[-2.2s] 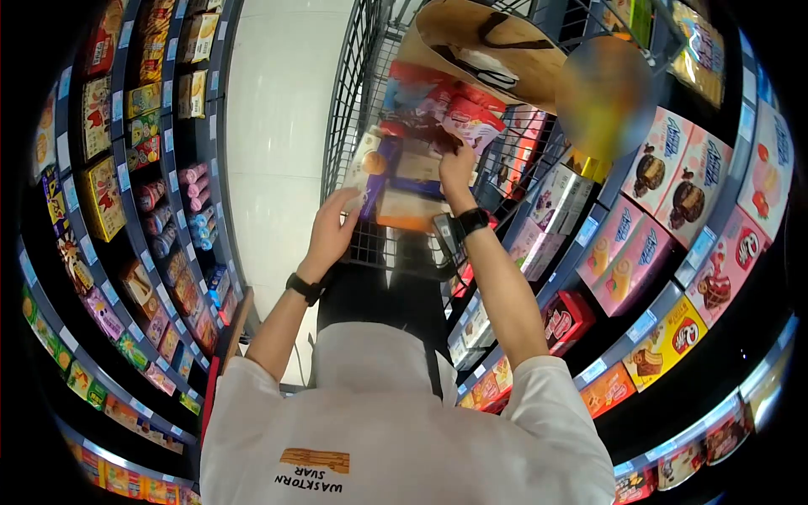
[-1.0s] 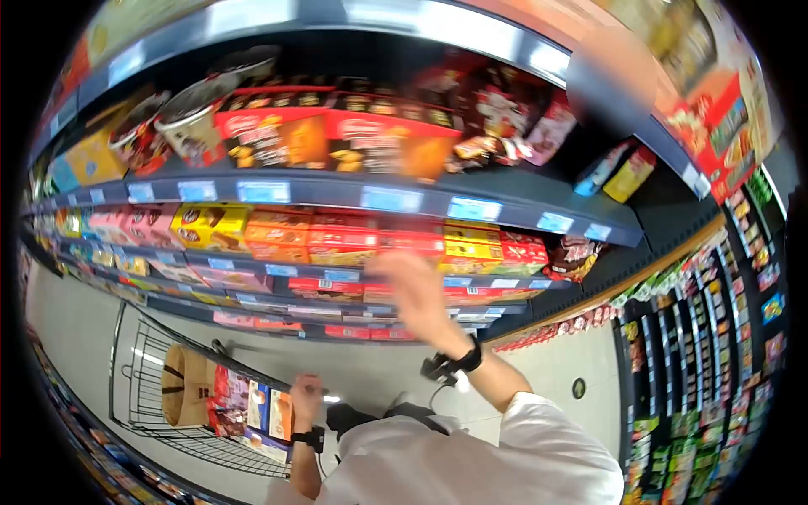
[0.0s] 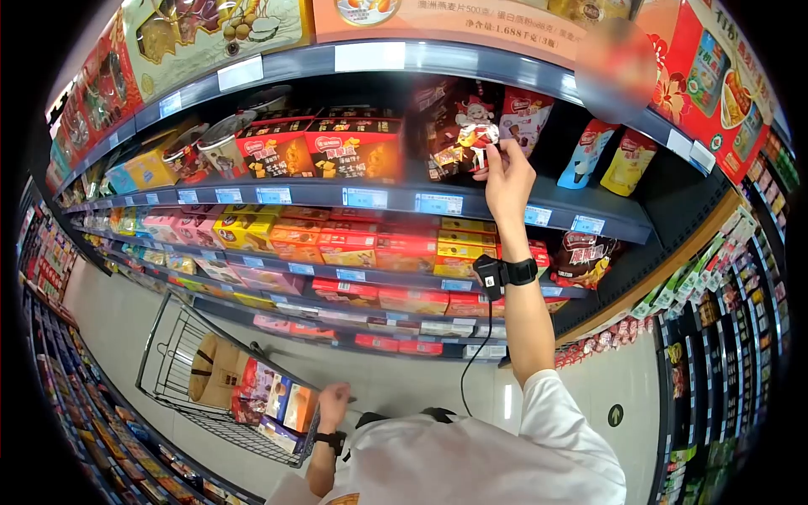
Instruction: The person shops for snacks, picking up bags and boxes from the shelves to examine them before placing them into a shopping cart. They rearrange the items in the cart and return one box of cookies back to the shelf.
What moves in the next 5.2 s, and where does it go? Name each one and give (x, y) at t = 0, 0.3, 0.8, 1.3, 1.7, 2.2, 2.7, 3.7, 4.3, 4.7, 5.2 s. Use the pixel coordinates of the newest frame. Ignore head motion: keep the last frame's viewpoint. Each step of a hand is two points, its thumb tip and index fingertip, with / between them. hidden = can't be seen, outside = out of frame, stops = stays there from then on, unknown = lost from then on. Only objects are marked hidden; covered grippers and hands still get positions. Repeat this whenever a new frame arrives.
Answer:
red and brown snack bag: (461, 133) (482, 137) (353, 295) (301, 375) (270, 396) (271, 399) (253, 394) stops
left hand: (346, 391)/(346, 387) (356, 390)/(356, 388) (356, 386)/(340, 359) (285, 389)/(276, 379) (256, 412)/(244, 401) (256, 405)/(248, 402) (247, 407)/(240, 403) (264, 409)/(265, 407) (318, 388)/(319, 383) (369, 364)/(373, 356) (428, 321)/(435, 309)
right hand: (490, 145)/(489, 151) (521, 170)/(518, 174) (412, 310)/(412, 309) (311, 375)/(312, 371) (272, 390)/(270, 389) (265, 384)/(269, 385) (248, 384)/(241, 384) (256, 378)/(260, 378) (343, 356)/(337, 350) (456, 325)/(450, 314) (493, 228)/(492, 208)

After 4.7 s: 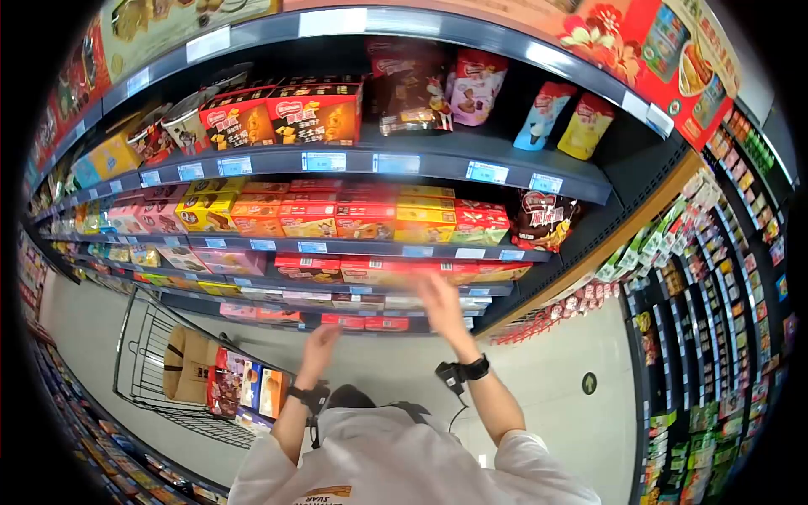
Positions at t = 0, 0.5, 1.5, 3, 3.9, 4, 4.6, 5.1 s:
red and brown snack bag: (410, 91) (410, 91) (410, 100) (383, 346) (267, 408) (259, 406) (245, 383) (237, 381)
left hand: (337, 335)/(339, 327) (391, 277)/(397, 265) (389, 224)/(395, 215) (399, 367)/(394, 339) (240, 426)/(244, 422) (229, 422)/(237, 419) (220, 401)/(223, 401) (228, 397)/(225, 400)
right hand: (420, 283)/(413, 273) (450, 180)/(448, 161) (413, 118)/(430, 97) (458, 360)/(433, 344) (258, 414)/(255, 400) (253, 417)/(251, 403) (236, 385)/(234, 376) (234, 373)/(228, 367)

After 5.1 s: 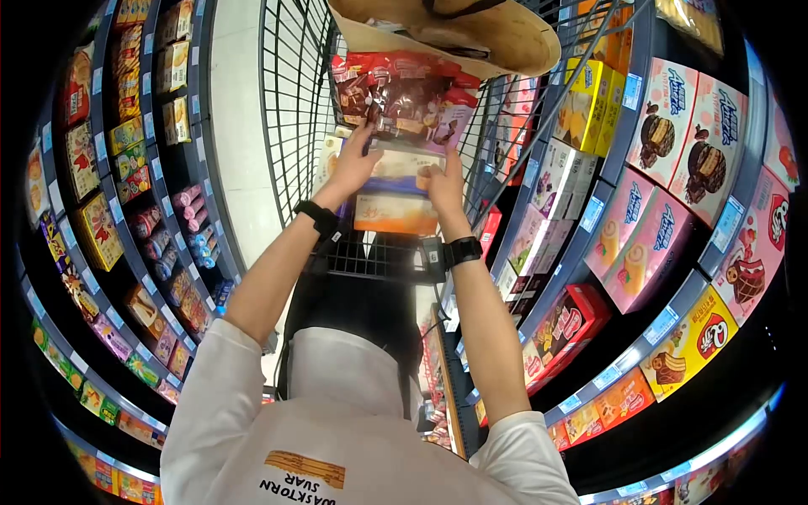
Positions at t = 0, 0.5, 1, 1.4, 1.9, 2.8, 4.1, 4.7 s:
wire shopping cart: (410, 120) (409, 124) (409, 130) (441, 156) (411, 199) (368, 211) (364, 166) (346, 184)
red and brown snack bag: (410, 104) (372, 95) stops
left hand: (380, 149)/(369, 122) (346, 257)/(346, 246) (336, 277)/(338, 268) (326, 296)/(332, 274) (320, 322)/(315, 294) (311, 320)/(295, 286) (290, 302)/(286, 290) (293, 293)/(293, 299)
right hand: (435, 163)/(446, 139) (399, 262)/(400, 251) (400, 303)/(407, 279) (418, 318)/(427, 296) (429, 331)/(435, 318) (431, 336)/(432, 323) (382, 321)/(388, 319) (395, 302)/(395, 314)

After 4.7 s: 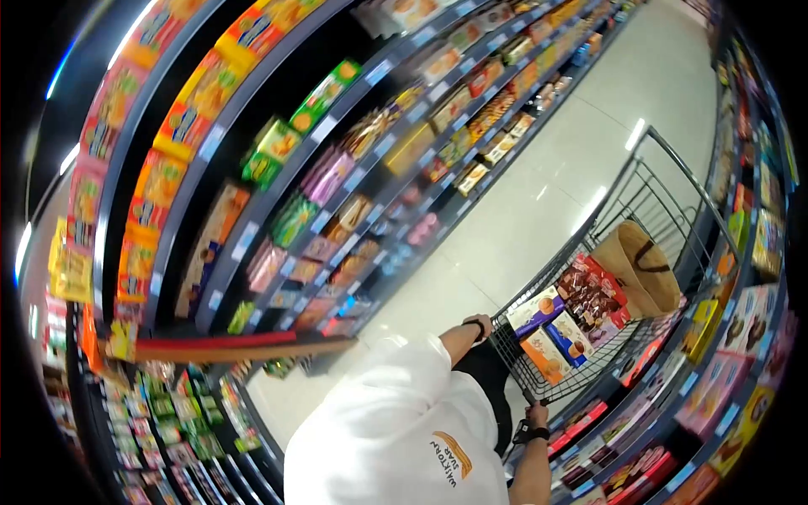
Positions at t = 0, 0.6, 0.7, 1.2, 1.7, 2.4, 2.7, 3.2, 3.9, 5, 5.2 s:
wire shopping cart: (603, 284) (605, 276) (608, 268) (603, 286) (553, 282) (453, 266) (463, 267) (462, 263) (447, 239) stops
orange and cream cake box: (545, 357) (545, 357) (545, 357) (545, 357) (545, 357) (545, 357) (545, 357) (545, 357) (462, 314) (459, 305) (456, 286)
left hand: (492, 329)/(483, 334) (493, 316)/(496, 319) (492, 316)/(490, 312) (491, 310)/(482, 311) (482, 349)/(475, 343) (420, 330)/(420, 319) (418, 332)/(421, 329) (422, 335)/(421, 336) (429, 296)/(430, 282) (414, 286)/(418, 273) (398, 295)/(395, 272)
right hand: (538, 397)/(528, 407) (546, 385)/(536, 394) (543, 382)/(536, 392) (538, 383)/(530, 397) (514, 374)/(507, 386) (441, 337)/(438, 333) (448, 349)/(463, 344) (440, 348)/(461, 346) (452, 311)/(467, 312) (462, 326)/(464, 322) (446, 303)/(467, 295)

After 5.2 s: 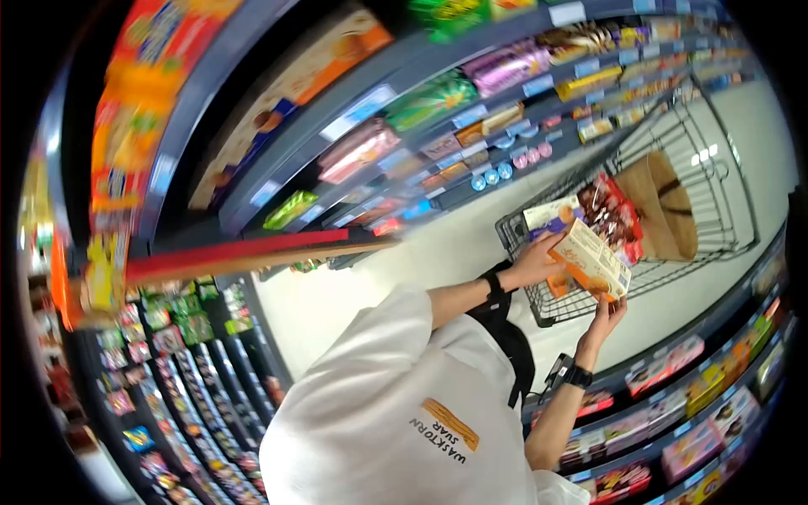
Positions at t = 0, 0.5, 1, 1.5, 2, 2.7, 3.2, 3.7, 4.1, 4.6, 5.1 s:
orange and cream cake box: (591, 261) (441, 228) (325, 96) (343, 71) stops
purple and cream cake box: (552, 217) (552, 217) (552, 217) (552, 217) (552, 217) (552, 217) (567, 218) (571, 220) (544, 243) (271, 210) (215, 200)
left hand: (564, 266)/(565, 233) (390, 300)/(358, 264) (282, 212)/(239, 169) (295, 149)/(260, 114) (330, 148)/(319, 129) (522, 258)/(527, 250) (550, 237)/(561, 205) (557, 238)/(562, 204) (503, 257)/(527, 230) (263, 253)/(222, 235) (207, 236)/(182, 235)
right hand: (606, 295)/(621, 291) (476, 289)/(511, 256) (354, 139)/(382, 73) (368, 75)/(389, 30) (425, 97)/(439, 65) (544, 292)/(549, 290) (558, 287)/(559, 284) (567, 283)/(568, 280) (577, 248)/(590, 233) (272, 215)/(305, 166) (214, 198)/(217, 163)

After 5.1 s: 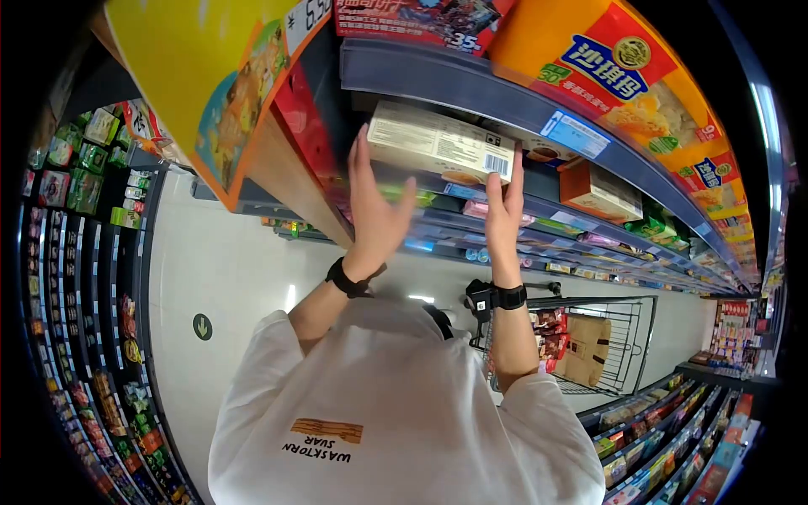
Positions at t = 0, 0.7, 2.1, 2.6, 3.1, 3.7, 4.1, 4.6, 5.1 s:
purple and cream cake box: (441, 146) (427, 138) (409, 133) stops
purple and cream cake box: hidden hidden (521, 321) (521, 321) (521, 321) (522, 322) (531, 323) (565, 331) (579, 361)
left hand: (410, 180)/(363, 130) (397, 167)/(357, 118) (476, 247)/(484, 235) (507, 341)/(509, 336) (523, 340)/(525, 335) (513, 315)/(503, 317) (524, 318)/(511, 319) (554, 323)/(548, 324) (574, 340)/(573, 324)
right hand: (492, 173)/(517, 145) (482, 154)/(503, 130) (510, 251)/(527, 234) (506, 357)/(509, 355) (502, 373)/(503, 372) (503, 374)/(500, 372) (502, 373)/(499, 371) (530, 381)/(529, 378) (584, 380)/(581, 372)

